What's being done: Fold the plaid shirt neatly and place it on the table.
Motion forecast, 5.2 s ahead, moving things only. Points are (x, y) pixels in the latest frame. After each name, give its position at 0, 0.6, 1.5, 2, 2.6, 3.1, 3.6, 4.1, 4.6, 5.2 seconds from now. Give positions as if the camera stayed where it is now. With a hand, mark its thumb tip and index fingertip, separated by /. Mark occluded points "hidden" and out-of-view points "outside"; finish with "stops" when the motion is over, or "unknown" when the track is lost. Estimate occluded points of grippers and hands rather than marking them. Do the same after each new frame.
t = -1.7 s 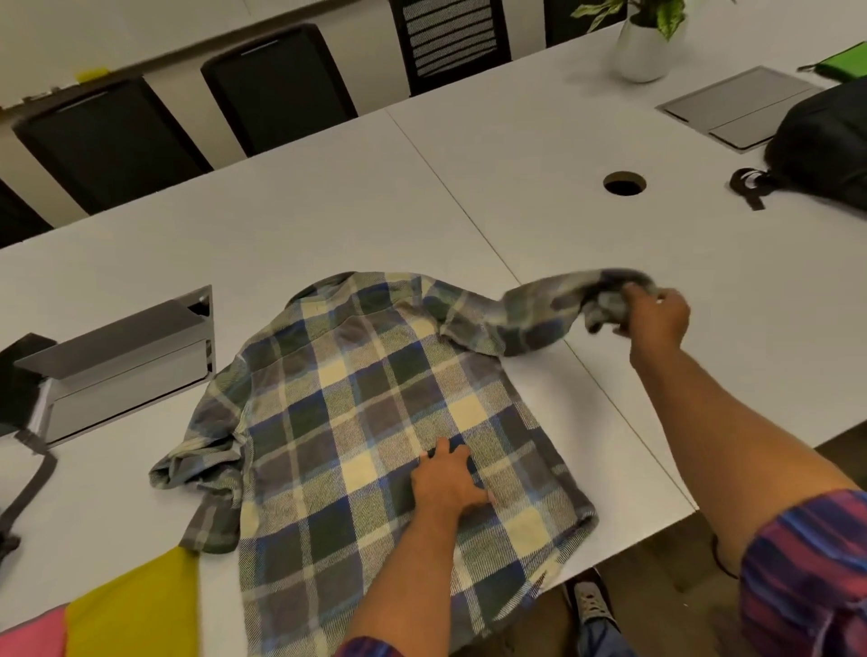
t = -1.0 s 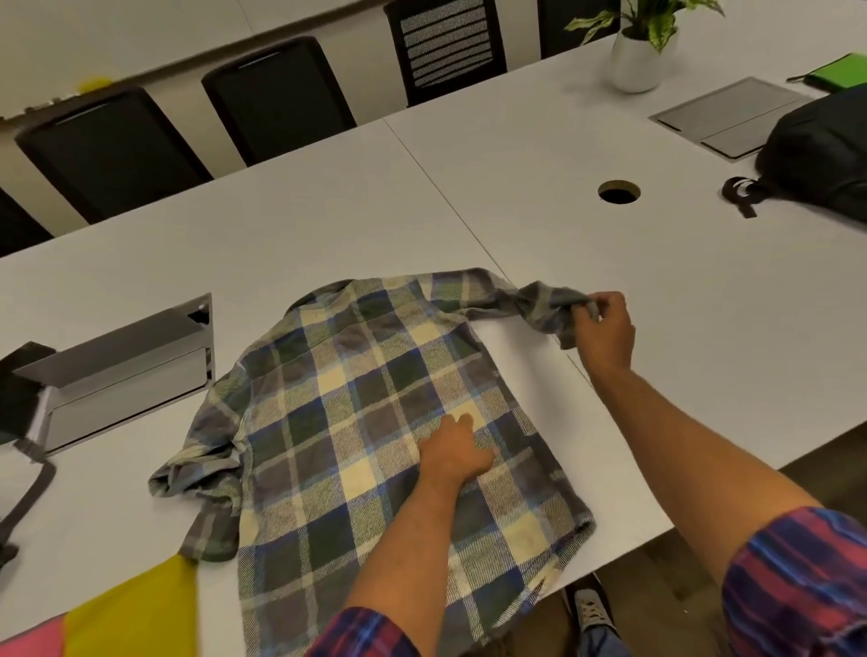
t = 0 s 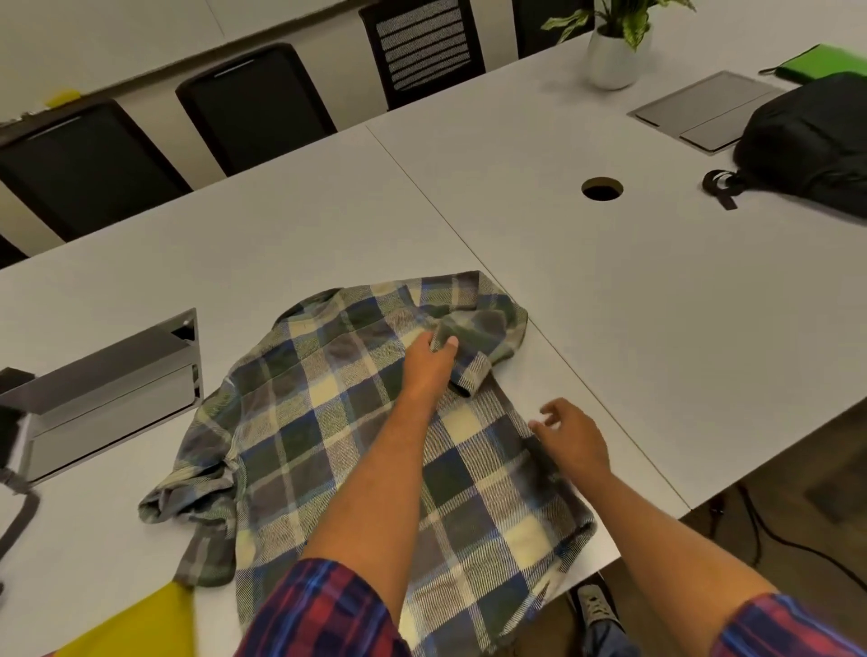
green and cream plaid shirt: (379, 447) (382, 455) (337, 496) (340, 498) (346, 498) (348, 497) (350, 490) (355, 483) (346, 453) (345, 425)
left hand: (454, 339)/(453, 334) (320, 266)/(322, 261) (139, 330)/(125, 324) (239, 423)/(214, 425) (446, 500)/(428, 507) (442, 541)/(442, 485) (444, 532)/(448, 496) (446, 450)/(437, 448) (367, 367)/(367, 364) (368, 294)/(353, 301)
right hand: (529, 422)/(542, 413) (527, 459)/(532, 459) (469, 532)/(451, 509) (482, 582)/(469, 544) (510, 571)/(496, 556) (529, 593)/(512, 573) (492, 547)/(493, 542) (440, 417)/(428, 388) (393, 373)/(397, 355) (414, 367)/(417, 354)

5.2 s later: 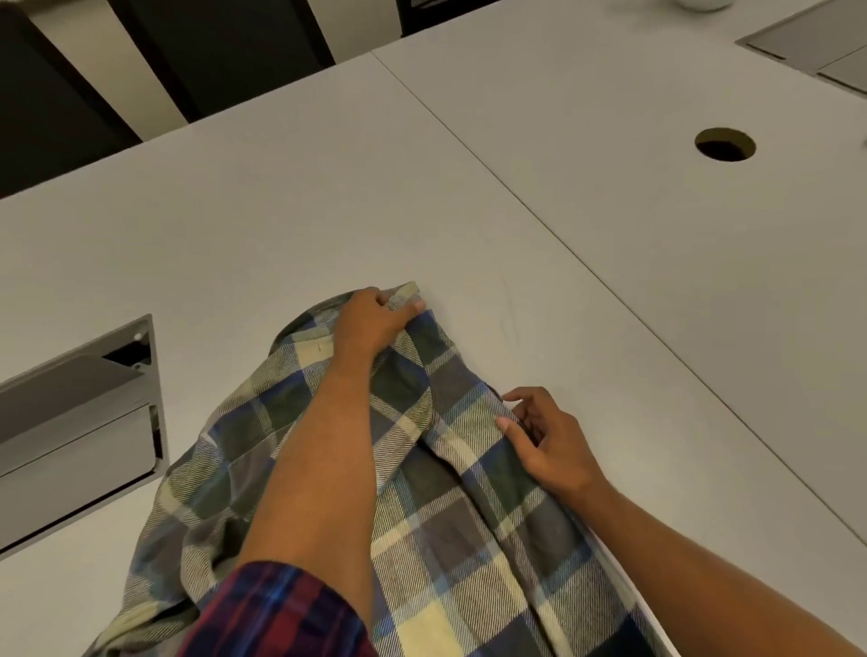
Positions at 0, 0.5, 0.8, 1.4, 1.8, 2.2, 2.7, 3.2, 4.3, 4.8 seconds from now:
green and cream plaid shirt: (400, 522) (404, 521) (398, 526) (396, 535) (404, 565) (405, 609) (421, 618) (423, 628) outside outside
left hand: (418, 302)/(393, 312) (407, 285)/(404, 291) (415, 321)/(390, 290) (365, 361)/(350, 332) (464, 440)/(438, 450) (473, 500)/(444, 445) (483, 482)/(450, 467) (521, 522)/(483, 472) (385, 633)/(281, 630) (279, 656)/(267, 655)
right hand: (502, 423)/(506, 402) (493, 443)/(487, 406) (488, 433)/(480, 408) (486, 449)/(475, 409) (504, 441)/(486, 400) (543, 536)/(528, 470) outside/(574, 593) outside/(582, 641) outside outside

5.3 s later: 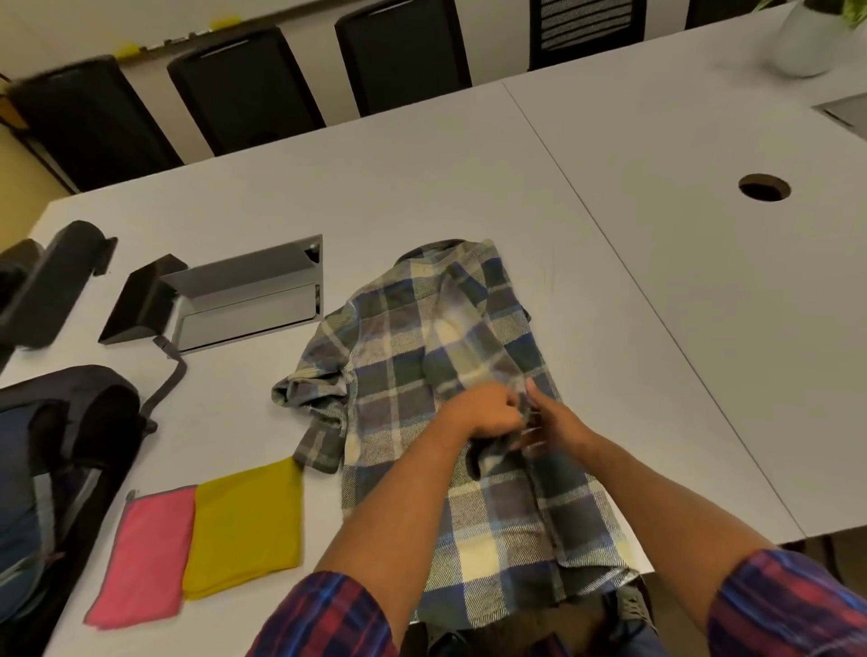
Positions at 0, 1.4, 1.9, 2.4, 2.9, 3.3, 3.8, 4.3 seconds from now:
green and cream plaid shirt: (444, 420) (453, 420) (443, 410) (445, 394) (440, 390) (446, 389) stops
left hand: (512, 428)/(510, 428) (529, 477)/(524, 483) (488, 400)/(474, 408) (455, 340)/(459, 354) (455, 352)/(457, 350) (450, 357)/(456, 349) (510, 350)/(471, 319) (525, 379)/(472, 320)
right hand: (526, 382)/(503, 415) (593, 528)/(600, 520) (574, 507)/(616, 510) (496, 295)/(499, 294) (484, 268)/(489, 269) (497, 264)/(501, 267) (476, 300)/(478, 278) (476, 292)/(485, 267)

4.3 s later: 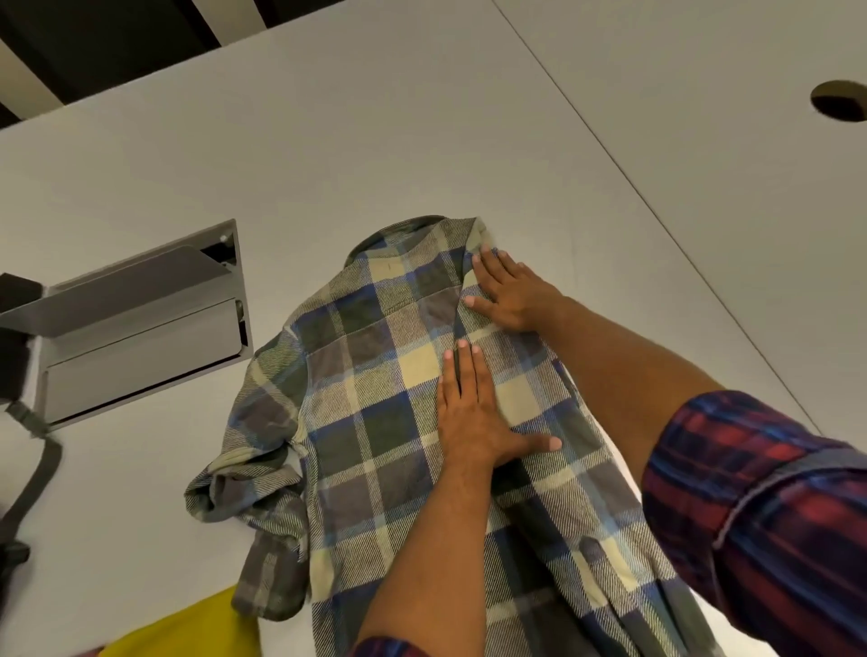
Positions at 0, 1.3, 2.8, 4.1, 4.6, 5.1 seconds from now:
green and cream plaid shirt: (440, 447) (462, 522) (435, 517) (392, 621) (386, 609) (381, 628)
left hand: (563, 441)/(470, 347) (602, 616)/(571, 499) (216, 584)/(215, 577) outside (26, 505)/outside (9, 485)/outside
right hand: (469, 299)/(477, 257) outside/(605, 549) (442, 573)/(395, 530) (24, 480)/(91, 425) (101, 441)/(49, 414) outside

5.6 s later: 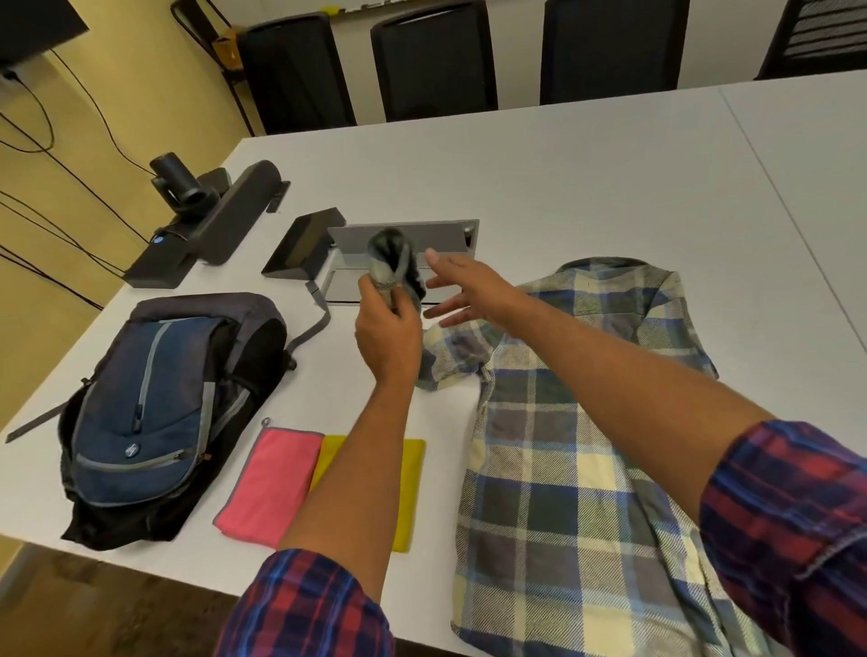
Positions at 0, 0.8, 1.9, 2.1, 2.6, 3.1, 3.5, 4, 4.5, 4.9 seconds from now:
green and cream plaid shirt: (580, 447) (596, 446) (654, 470) (651, 468) (651, 462) (651, 464) (648, 462) (646, 457) (645, 453) (626, 436)
left hand: (395, 284)/(378, 278) (484, 465)/(443, 441) (618, 547)/(585, 475) (582, 560)/(549, 498) (604, 589)/(595, 553) (599, 647)/(588, 614) outside (634, 642)/(598, 600) (627, 507)/(600, 507) (618, 487)/(591, 437)
right hand: (427, 256)/(424, 270) (563, 228)/(561, 205) outside (788, 336)/(784, 294) (695, 421)/(681, 377) (591, 477)/(605, 451) (606, 492)/(611, 454) (627, 627)/(588, 551) (597, 407)/(593, 387) (616, 324)/(607, 292)

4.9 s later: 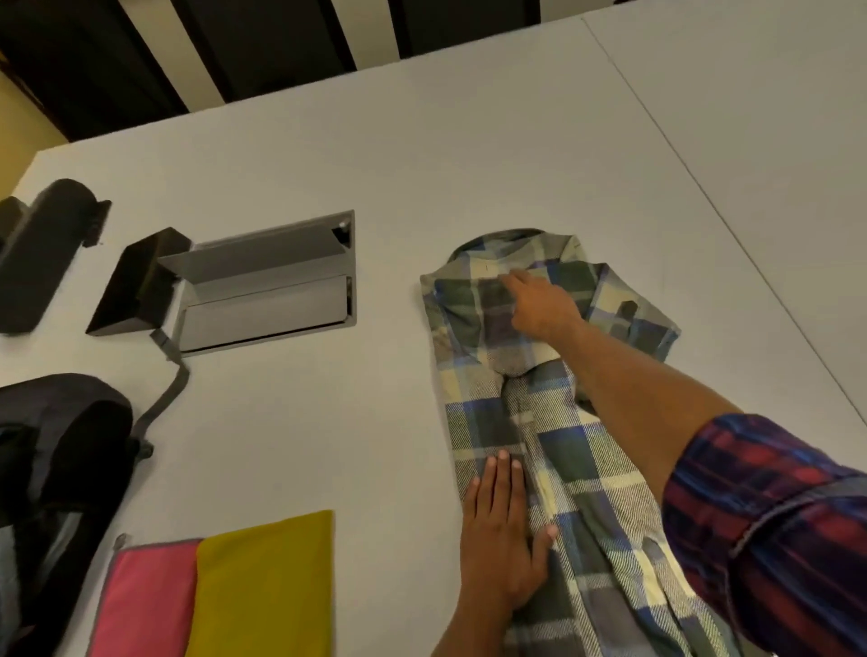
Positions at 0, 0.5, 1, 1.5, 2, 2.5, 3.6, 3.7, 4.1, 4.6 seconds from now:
green and cream plaid shirt: (555, 447) (559, 434) (572, 444) (566, 436) (552, 428) (548, 418) (563, 411) (561, 409) (555, 403) (557, 412)
left hand: (556, 519)/(518, 460) (535, 455)/(500, 410) (553, 458)/(525, 424) (524, 411)/(487, 366) (518, 416)/(472, 373) stops
right hand: (521, 312)/(506, 276) (495, 286)/(512, 278) (509, 276)/(524, 239) (481, 333)/(464, 308) (456, 295)/(465, 264) (466, 278)/(461, 269) (487, 282)/(482, 264) (452, 284)/(464, 269) (447, 283)/(443, 261) (436, 307)/(436, 298)

